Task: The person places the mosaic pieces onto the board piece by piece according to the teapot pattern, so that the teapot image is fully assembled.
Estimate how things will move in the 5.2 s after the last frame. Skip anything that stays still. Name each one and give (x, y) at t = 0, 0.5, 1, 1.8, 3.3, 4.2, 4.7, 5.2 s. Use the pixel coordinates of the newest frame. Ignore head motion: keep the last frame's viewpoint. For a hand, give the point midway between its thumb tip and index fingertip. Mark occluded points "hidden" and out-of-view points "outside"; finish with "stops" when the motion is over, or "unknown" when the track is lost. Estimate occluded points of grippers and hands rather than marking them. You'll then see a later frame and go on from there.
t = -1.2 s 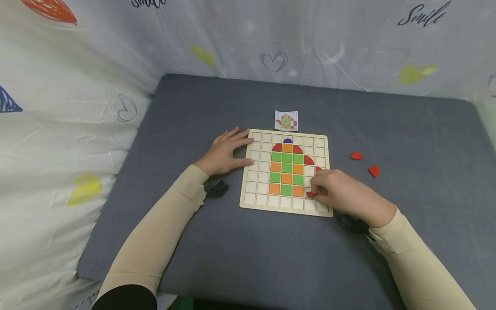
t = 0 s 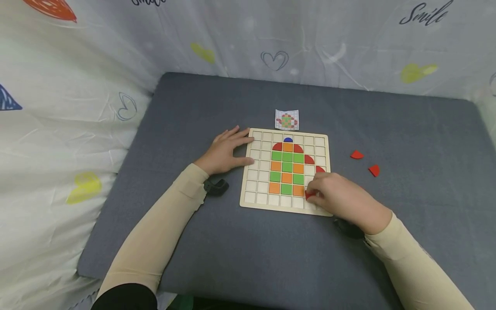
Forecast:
red quarter-circle tile: (357, 155) (357, 155) (357, 155) (357, 157) (322, 151) (271, 156) (263, 165) (262, 166)
right hand: (307, 200) (306, 196) (315, 188) (359, 159) (321, 152) (269, 154) (261, 163) (260, 166)

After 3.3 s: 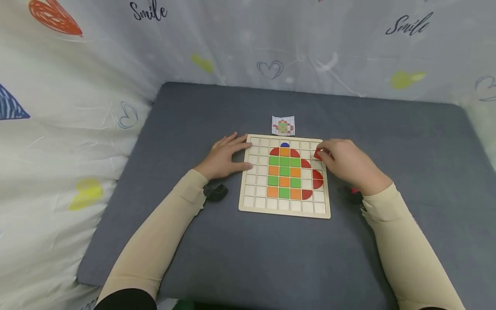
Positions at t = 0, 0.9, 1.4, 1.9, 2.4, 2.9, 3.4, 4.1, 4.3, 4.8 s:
red quarter-circle tile: (318, 154) (268, 159) (261, 169) stops
red quarter-circle tile: (354, 190) (354, 190) (354, 190) (354, 190) (354, 190) hidden hidden (355, 191) (354, 190) (342, 186)
right hand: (316, 155) (267, 158) (259, 167) (259, 170) (270, 168) (288, 166) (320, 173) (355, 195) (354, 196) (343, 188)

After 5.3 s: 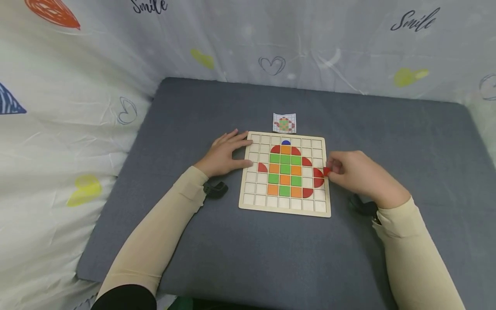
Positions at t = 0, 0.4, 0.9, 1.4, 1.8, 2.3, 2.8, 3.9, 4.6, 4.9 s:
red quarter-circle tile: (327, 171) (302, 164) (276, 161) (253, 164) stops
right hand: (328, 173) (301, 163) (274, 163) (253, 163) (250, 164) (248, 166) (251, 163) (320, 163) (363, 167) (367, 169)

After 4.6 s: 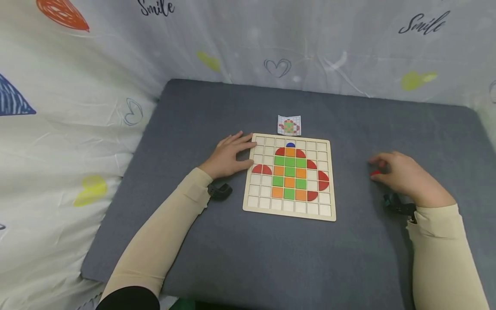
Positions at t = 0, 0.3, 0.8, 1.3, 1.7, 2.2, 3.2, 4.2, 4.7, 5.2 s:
red quarter-circle tile: (376, 173) (377, 173) (368, 172) (351, 165) (329, 169) (287, 173) (264, 184) (266, 180) stops
right hand: (369, 170) (373, 172) (366, 172) (349, 168) (328, 173) (285, 176) (261, 188) (264, 184) (264, 184) (276, 174)

